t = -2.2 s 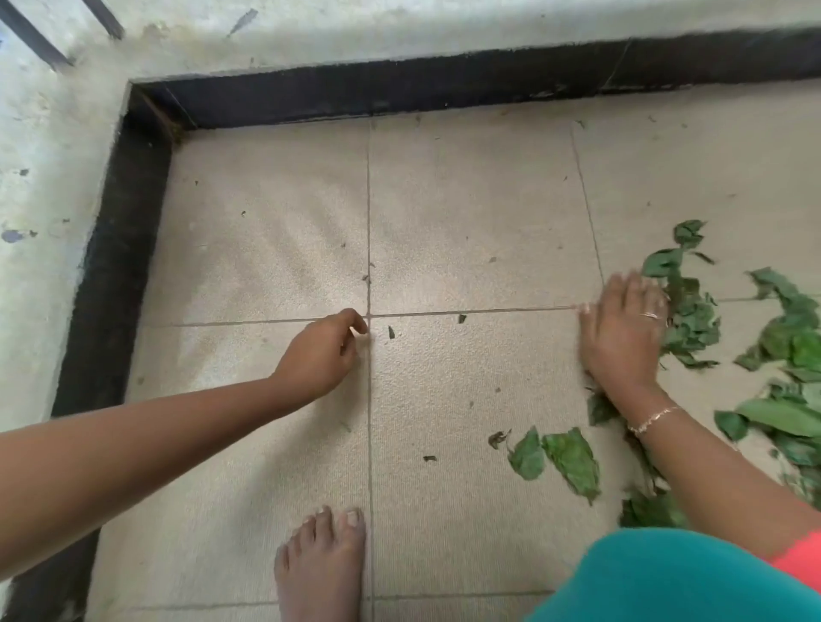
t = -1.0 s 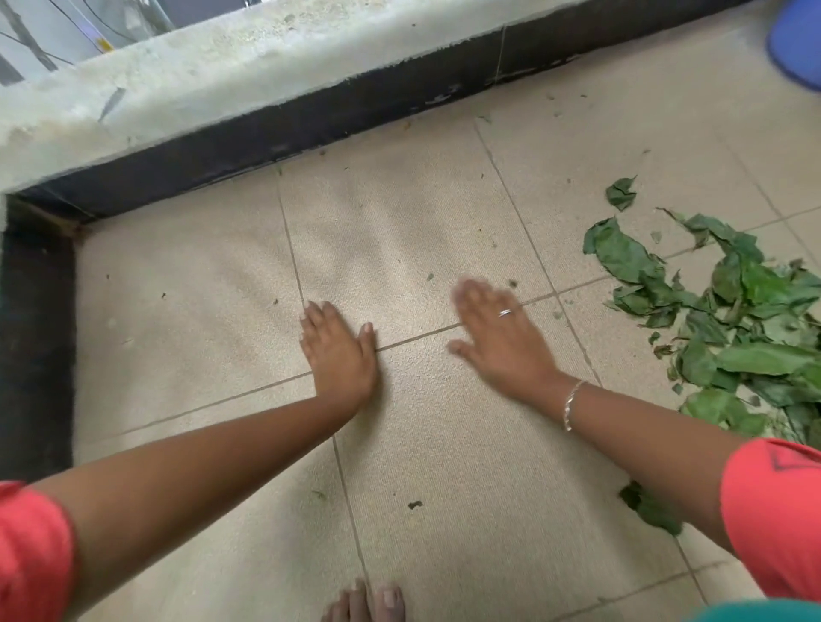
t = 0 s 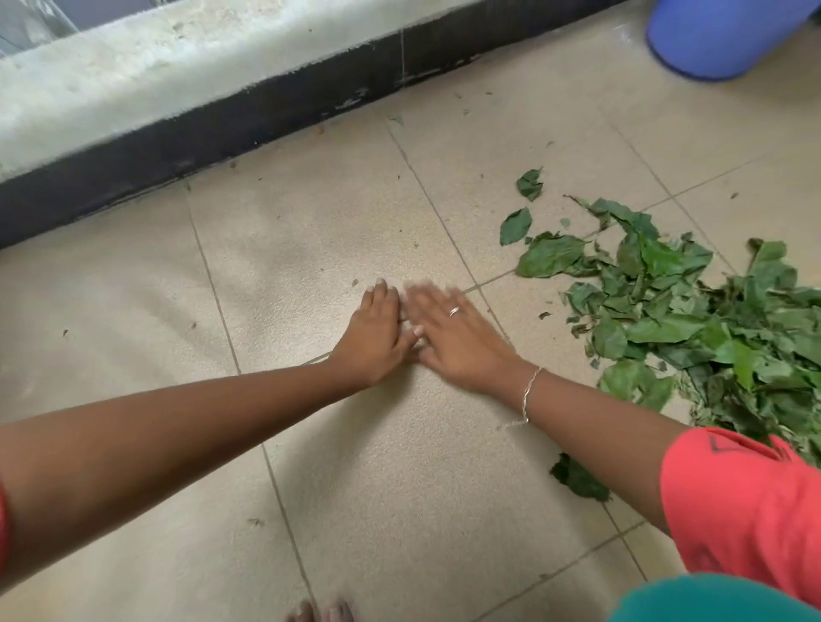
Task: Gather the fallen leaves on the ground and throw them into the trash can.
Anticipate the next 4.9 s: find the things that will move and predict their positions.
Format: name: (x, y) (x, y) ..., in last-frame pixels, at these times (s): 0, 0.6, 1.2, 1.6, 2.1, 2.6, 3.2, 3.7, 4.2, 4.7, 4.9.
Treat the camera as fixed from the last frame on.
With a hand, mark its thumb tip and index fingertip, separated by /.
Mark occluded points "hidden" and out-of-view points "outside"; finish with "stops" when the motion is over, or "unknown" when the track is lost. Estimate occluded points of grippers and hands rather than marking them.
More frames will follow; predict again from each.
pile of green leaves: (699, 327) (805, 348) (817, 318) (794, 304) (814, 291) (814, 287) outside outside outside outside (820, 286)
left hand: (421, 327)/(394, 289) (595, 359)/(576, 335) (585, 466)/(563, 458) (689, 366)/(709, 354) (704, 474)/(685, 478) (639, 305)/(610, 276) (565, 263)/(538, 242) (591, 282)/(553, 294) (523, 201)/(507, 184) (654, 232)/(634, 193) (592, 242)/(539, 225)
right hand: (407, 345)/(406, 289) (593, 506)/(553, 465) (767, 432)/(715, 400) (779, 398)/(729, 358) outside (664, 439)/(620, 417) (593, 358)/(552, 340) (663, 364)/(633, 354) (634, 361)/(601, 322) (617, 402)/(624, 320) (616, 404)/(626, 308)

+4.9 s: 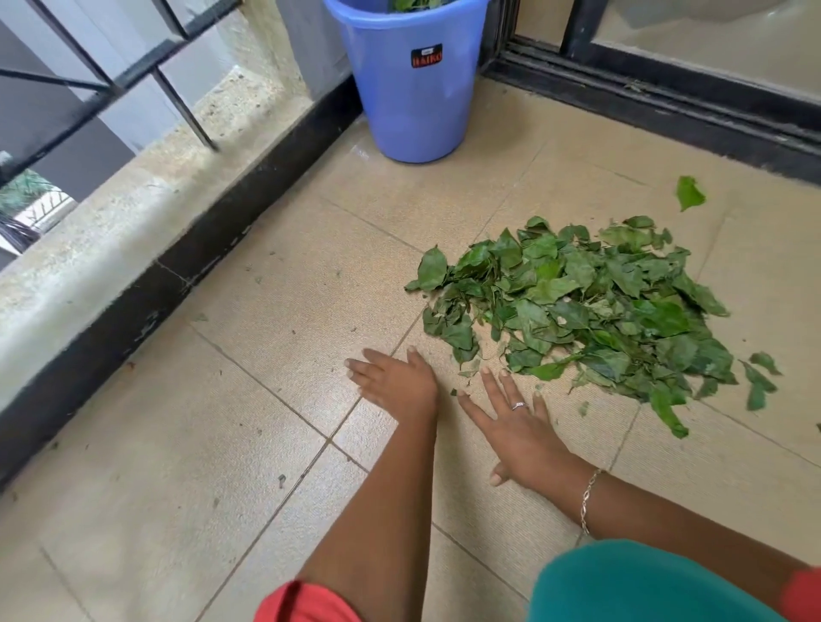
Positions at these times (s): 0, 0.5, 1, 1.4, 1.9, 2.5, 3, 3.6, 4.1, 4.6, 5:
pile of green leaves: (577, 305) (577, 305) (559, 257) (579, 264) (601, 252) (574, 245) (570, 259) (579, 255) (557, 234) (558, 241) (555, 241)
left hand: (406, 348)/(361, 351) (450, 424)/(450, 443) (512, 341)/(529, 300) (485, 309)/(512, 265) (546, 207)/(552, 150) (586, 286)/(599, 268) (575, 395)/(602, 400) (598, 375)/(663, 353) (527, 291)/(582, 244) (501, 298)/(517, 217) (498, 294)/(516, 225)
right hand: (495, 478)/(463, 386) (532, 427)/(489, 418) (613, 288)/(569, 264) (635, 357)/(600, 343) (557, 347)/(533, 342) (629, 388)/(585, 361) (642, 336)/(674, 296) (733, 385)/(783, 338) (611, 279)/(627, 231) (668, 320)/(667, 289) (711, 224)/(691, 213)

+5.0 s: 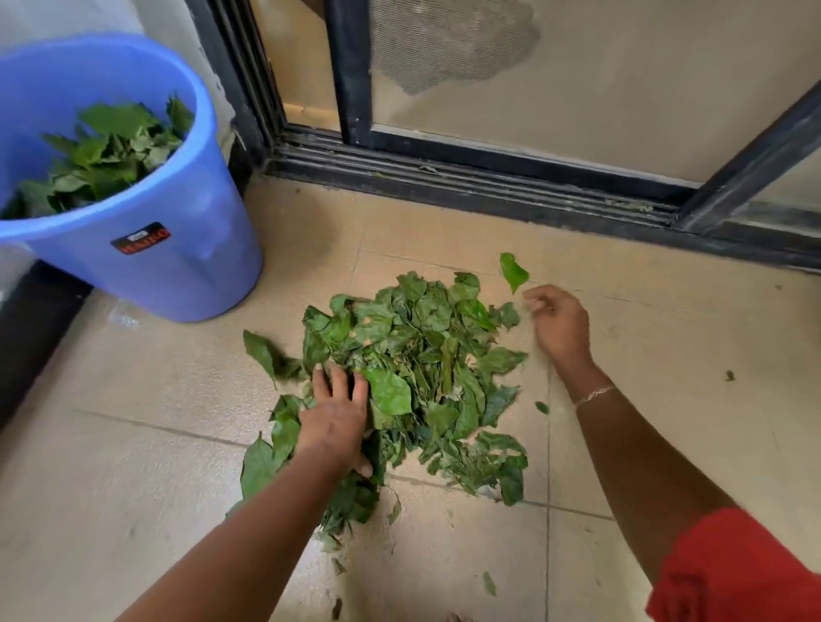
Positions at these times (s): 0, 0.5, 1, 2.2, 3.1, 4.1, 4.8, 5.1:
pile of green leaves: (404, 378) (397, 382) (402, 391) (349, 402) (382, 362) (48, 73) (406, 359) (408, 361)
left hand: (363, 464)/(357, 364) (369, 469)/(358, 367) (357, 407)/(364, 351) (271, 423)/(262, 392) (333, 404)/(355, 361) (36, 107)/(18, 97) (370, 351)/(362, 280) (355, 313)/(362, 297)
right hand: (542, 309)/(522, 299) (532, 345)/(514, 309) (510, 398)/(476, 359) (409, 382)/(383, 371) (448, 375)/(430, 371) (176, 65)/(134, 59) (447, 339)/(444, 274) (455, 323)/(440, 298)

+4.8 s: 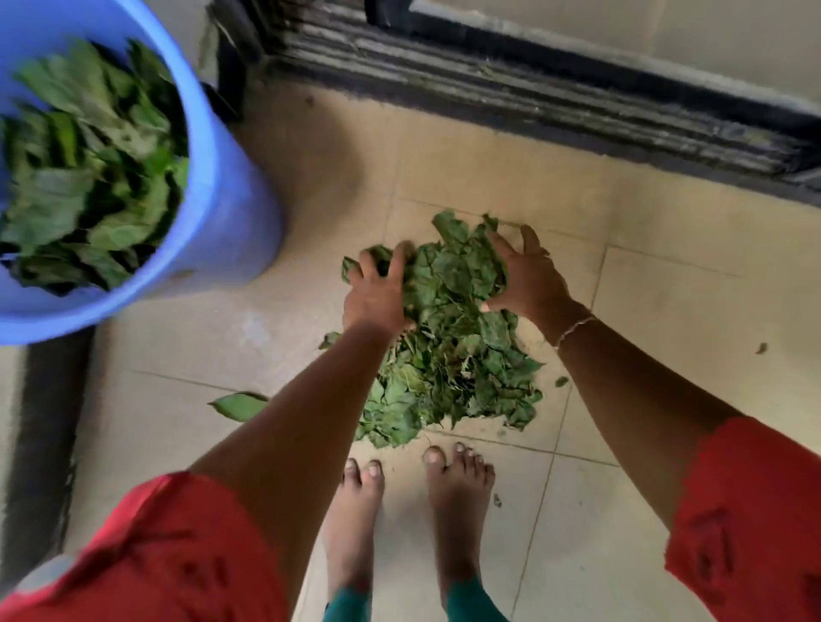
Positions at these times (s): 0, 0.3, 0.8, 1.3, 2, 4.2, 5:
pile of green leaves: (443, 333) (446, 343) (423, 329) outside (404, 370) (405, 363) (417, 355)
left hand: (407, 325)/(397, 243) (393, 291)/(399, 267) (343, 315)/(353, 288) outside (336, 463)/(269, 419) (288, 453)/(207, 433) (367, 373)/(376, 352)
right hand: (485, 312)/(489, 231) (497, 301)/(483, 267) (457, 307)/(467, 274) outside/(51, 24) (427, 354)/(428, 280) (394, 325)/(390, 259) (432, 351)/(418, 330)

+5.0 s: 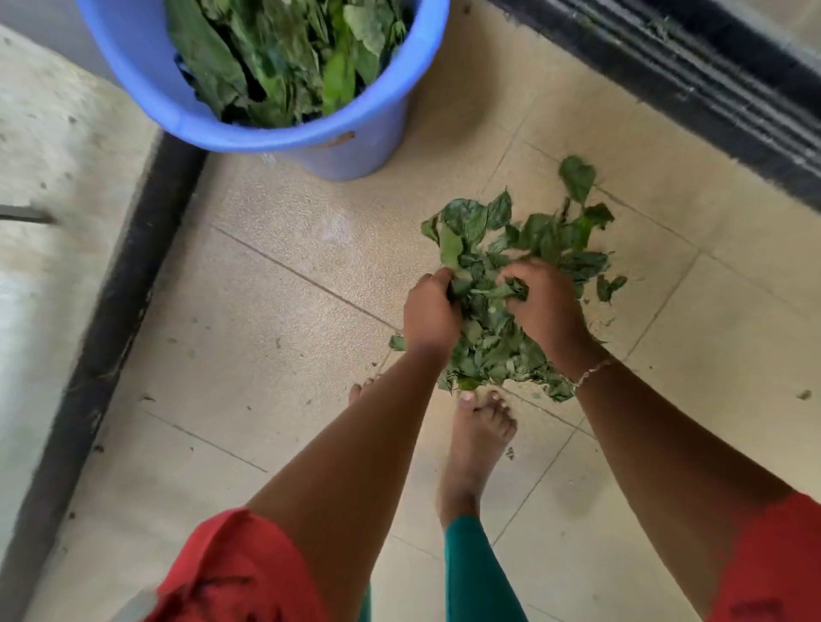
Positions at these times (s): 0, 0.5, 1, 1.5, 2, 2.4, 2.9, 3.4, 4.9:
pile of green leaves: (494, 295) (489, 248) outside (501, 295) (509, 306) (503, 323) (526, 329) outside (490, 325)
left hand: (442, 297)/(454, 282) (391, 236)/(390, 213) outside (393, 222)/(375, 201) (473, 301)/(441, 195) (471, 352)/(493, 293) (480, 300)/(486, 285) outside (440, 249)/(383, 179)
right hand: (509, 295)/(502, 271) (545, 258)/(550, 200) outside (566, 111)/(549, 91) (541, 250)/(566, 181) (519, 378)/(517, 317) (568, 337)/(569, 325) outside (583, 220)/(576, 163)

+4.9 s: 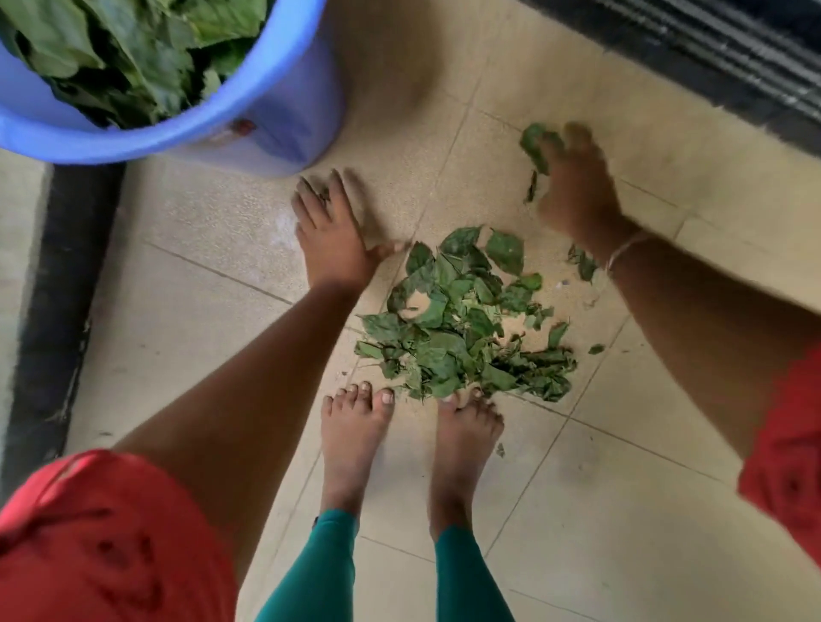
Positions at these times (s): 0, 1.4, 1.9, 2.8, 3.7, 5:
pile of green leaves: (462, 321) (501, 311) outside (467, 352) (492, 349) (486, 349)
left hand: (399, 243)/(325, 171) (459, 305)/(474, 275) outside (370, 302)/(344, 250) (426, 388)/(376, 359) (439, 337)/(446, 328)
right hand: (554, 195)/(541, 131) (534, 305)/(512, 276) outside (464, 246)/(445, 194) (560, 389)/(601, 345) (519, 363)/(508, 340)

